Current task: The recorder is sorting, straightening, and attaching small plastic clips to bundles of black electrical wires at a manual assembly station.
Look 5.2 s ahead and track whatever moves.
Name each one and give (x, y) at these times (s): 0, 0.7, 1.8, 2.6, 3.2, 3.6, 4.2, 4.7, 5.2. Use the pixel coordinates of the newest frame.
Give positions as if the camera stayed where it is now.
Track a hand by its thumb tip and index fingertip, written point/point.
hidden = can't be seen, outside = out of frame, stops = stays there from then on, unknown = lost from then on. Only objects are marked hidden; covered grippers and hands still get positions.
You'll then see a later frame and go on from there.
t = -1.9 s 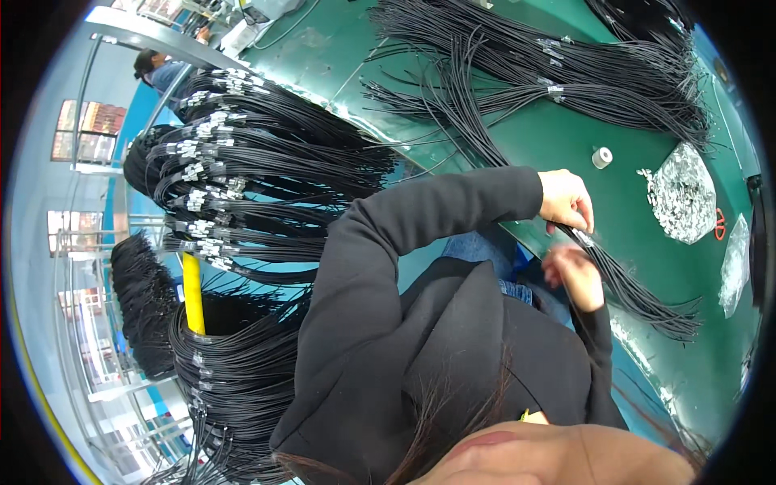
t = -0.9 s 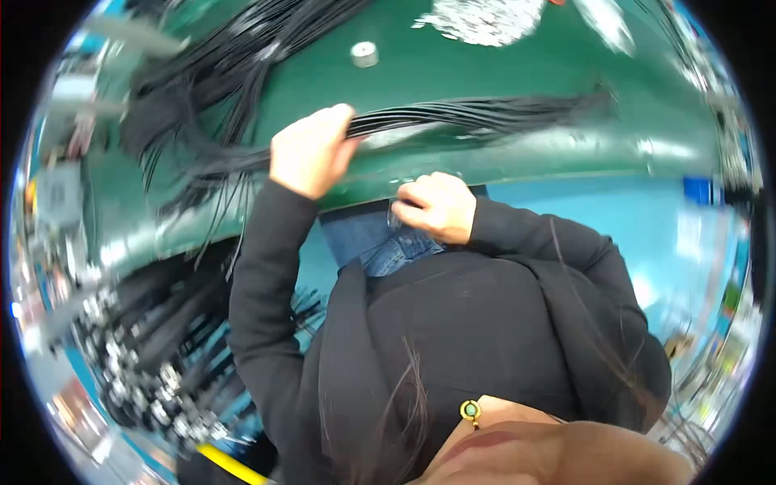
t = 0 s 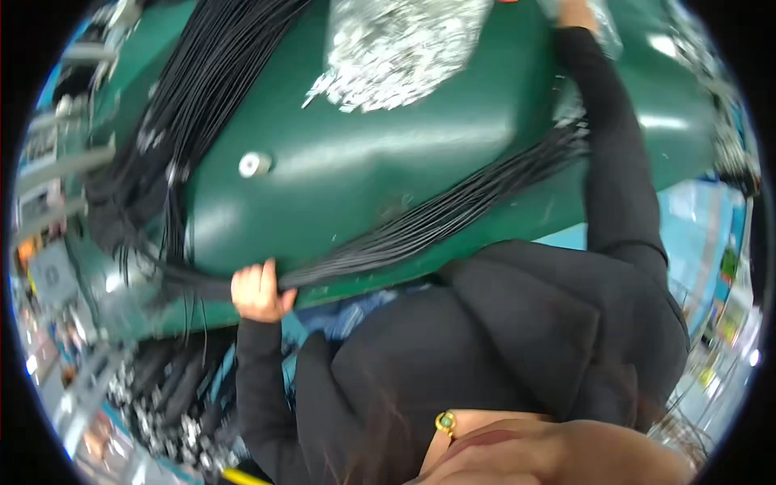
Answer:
bundle of black wires: (358, 255) (317, 267) (298, 234) (309, 256) (290, 267) (249, 257) (225, 254) (246, 259) (262, 230)
left hand: (299, 293)/(268, 269) (217, 280)/(206, 264) (240, 286)/(224, 267) (165, 320)/(162, 309) (153, 327)/(150, 316) (95, 312)/(94, 312) (161, 260)/(150, 272) (163, 267)/(154, 282) (147, 267)/(147, 268)
right hand: outside (451, 220)/(433, 179) (366, 206)/(366, 186) (469, 213)/(463, 180) (484, 192)/(479, 175) (446, 215)/(441, 196) (431, 261)/(420, 232) (429, 236)/(408, 220) (450, 194)/(432, 177)

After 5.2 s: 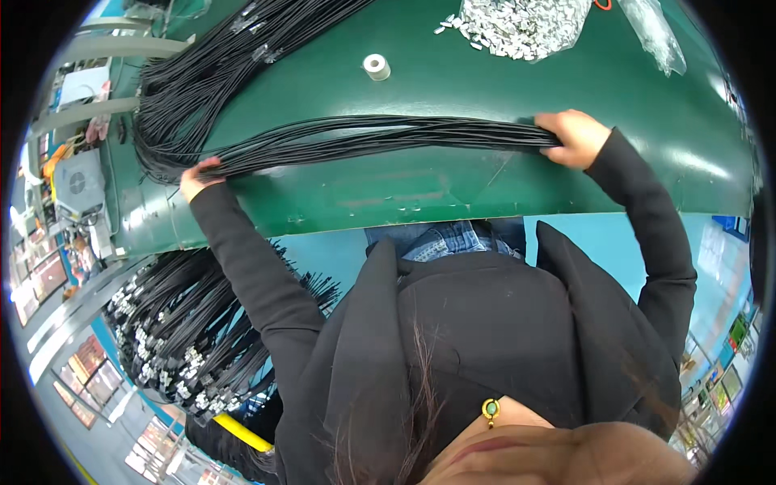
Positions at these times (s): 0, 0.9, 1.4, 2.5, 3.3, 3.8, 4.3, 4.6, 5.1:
bundle of black wires: (358, 137) (361, 123) (354, 133) (320, 136) (361, 114) (350, 112) (348, 109) (358, 98) (329, 108)
left hand: (196, 164)/(196, 165) (175, 172)/(170, 187) (149, 170)/(146, 185) (155, 198)/(153, 206) (153, 199)/(152, 204) (153, 194)/(153, 199) (392, 108)/(397, 97) (394, 100)/(396, 91) (440, 136)/(442, 125)
right hand: (555, 150)/(543, 130) (590, 132)/(571, 103) (576, 117)/(555, 89) (589, 159)/(565, 128) (576, 116)/(539, 104) (580, 121)/(543, 109) (452, 134)/(444, 118) (463, 140)/(459, 129) outside

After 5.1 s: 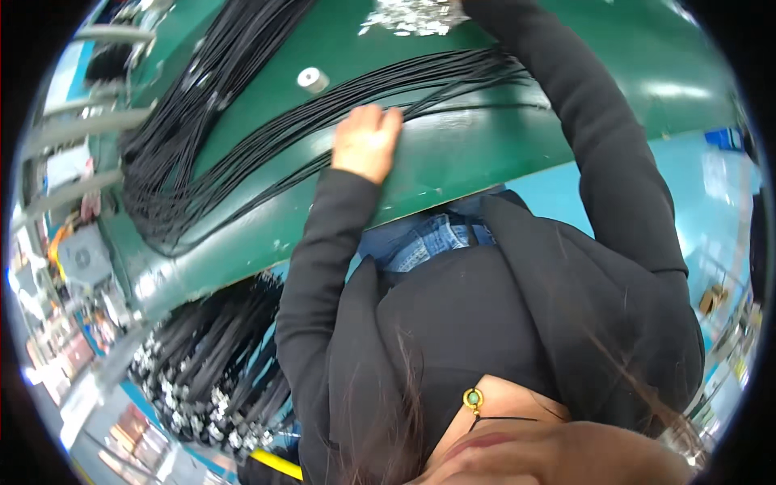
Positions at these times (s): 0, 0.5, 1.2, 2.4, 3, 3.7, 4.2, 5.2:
bundle of black wires: (285, 127) (396, 65) stops
handful of small silvery clips: hidden hidden hidden (547, 83) (553, 98) (558, 115) stops
single black wire: hidden hidden hidden hidden (376, 165) (379, 168) (409, 161) (407, 172)
left hand: (401, 128)/(400, 117) (429, 135)/(421, 103) (448, 142)/(443, 106) (411, 112)/(412, 102) (450, 140)/(446, 132) (489, 133)/(487, 120) (513, 111)/(515, 105) (519, 119)/(517, 114)
right hand: outside outside outside (545, 60)/(538, 66) (552, 84)/(541, 87) (564, 89)/(554, 85) (560, 95)/(556, 93) (565, 90)/(555, 89)

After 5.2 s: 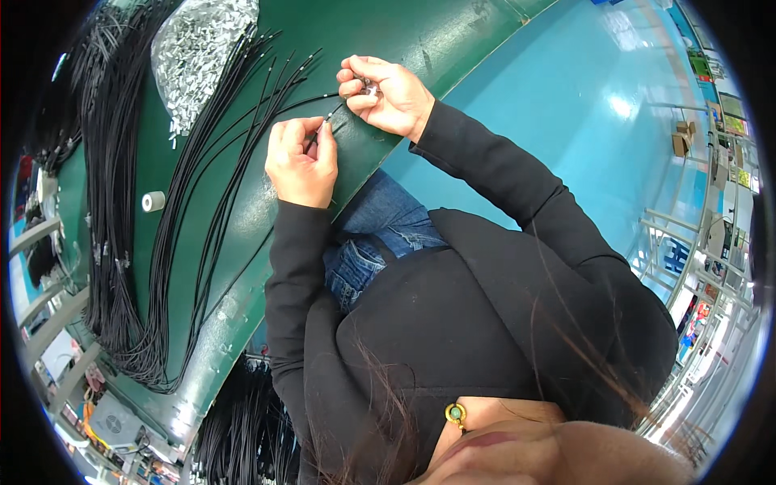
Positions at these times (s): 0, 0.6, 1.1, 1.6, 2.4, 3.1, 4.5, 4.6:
handful of small silvery clips: (370, 89) (348, 97) (347, 96) (351, 94) (351, 85) (355, 90) (383, 87) (384, 80)
single black wire: (258, 249) (254, 248) (255, 252) (245, 252) (242, 248) (239, 233) (275, 226) (280, 224)
left hand: (325, 126)/(319, 123) (312, 122)/(306, 119) (310, 125)/(308, 124) (310, 130)/(311, 129) (306, 135)/(312, 129) (305, 111)/(303, 109) (206, 342)/(202, 339) (205, 337)/(201, 336)
right hand: (357, 58)/(347, 65) (340, 76)/(328, 72) (331, 87)/(325, 81) (335, 105)/(328, 101) (337, 104)/(330, 100) (322, 84)/(326, 94) (364, 100)/(373, 102) (364, 99)/(372, 100)

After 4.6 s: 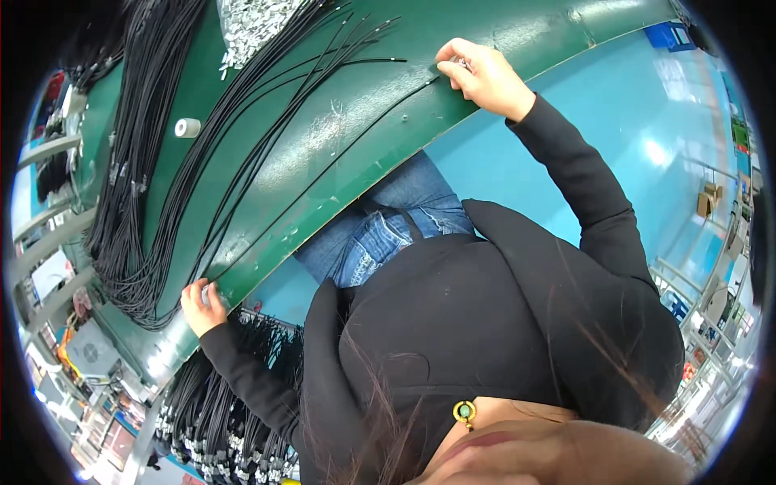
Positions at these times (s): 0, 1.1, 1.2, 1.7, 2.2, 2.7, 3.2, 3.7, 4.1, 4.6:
handful of small silvery clips: (462, 63) (389, 58) (397, 57) (400, 51) (408, 48) (419, 53) (425, 56) (405, 63) (413, 64) (413, 67)
single black wire: (313, 182) (385, 122) stops
single black wire: hidden (235, 116) (239, 111) (236, 157) (235, 163) (250, 187) (252, 201) (271, 208) stops
left hand: (207, 282)/(203, 280) (216, 160)/(210, 161) (248, 146)/(241, 146) (306, 74)/(300, 68) (312, 61)/(313, 52) (340, 70)/(340, 57) (324, 87)/(341, 63) (382, 70)/(372, 43) (373, 65)/(369, 49) (370, 70)/(368, 65)
right hand: (438, 75)/(444, 78) (382, 51)/(391, 63) (385, 45)/(392, 57) (386, 33)/(382, 44) (391, 25)/(384, 36) (392, 29)/(380, 39) (391, 39)/(386, 52) (374, 41)/(368, 55) (391, 38)/(383, 49) (387, 46)/(385, 53)

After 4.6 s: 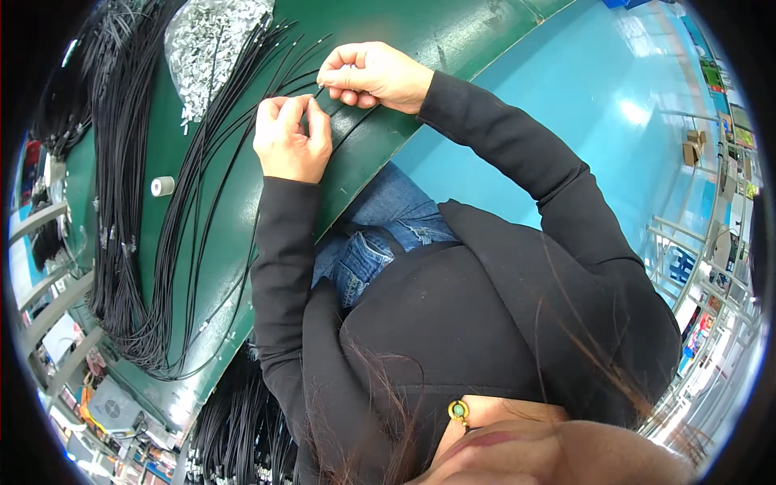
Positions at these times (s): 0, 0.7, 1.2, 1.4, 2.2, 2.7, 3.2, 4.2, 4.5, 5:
handful of small silvery clips: (354, 90) (349, 72) (399, 72) (404, 68) (400, 60) (376, 63) (365, 54) (362, 63) (361, 66) (370, 71)
single black wire: (251, 249) (254, 236) (236, 247) (221, 239) (326, 131) stops
single black wire: hidden hidden hidden hidden hidden (217, 193) (229, 192) (235, 204) (233, 200) (234, 196)
left hand: (314, 102)/(311, 98) (323, 94)/(316, 84) (286, 162)/(282, 160) (239, 227)/(235, 225) (211, 222)/(204, 219) (284, 77)/(274, 74) (310, 81)/(305, 77) (319, 82)/(318, 73) stops
right hand: (324, 76)/(325, 83) (324, 85)/(327, 90) (374, 81)/(382, 79) (384, 78)/(390, 74) (381, 56)/(374, 57) (352, 54)/(343, 52) (347, 42)/(340, 40) (324, 61)/(329, 66) (341, 44)/(334, 58) (346, 50)/(338, 55)

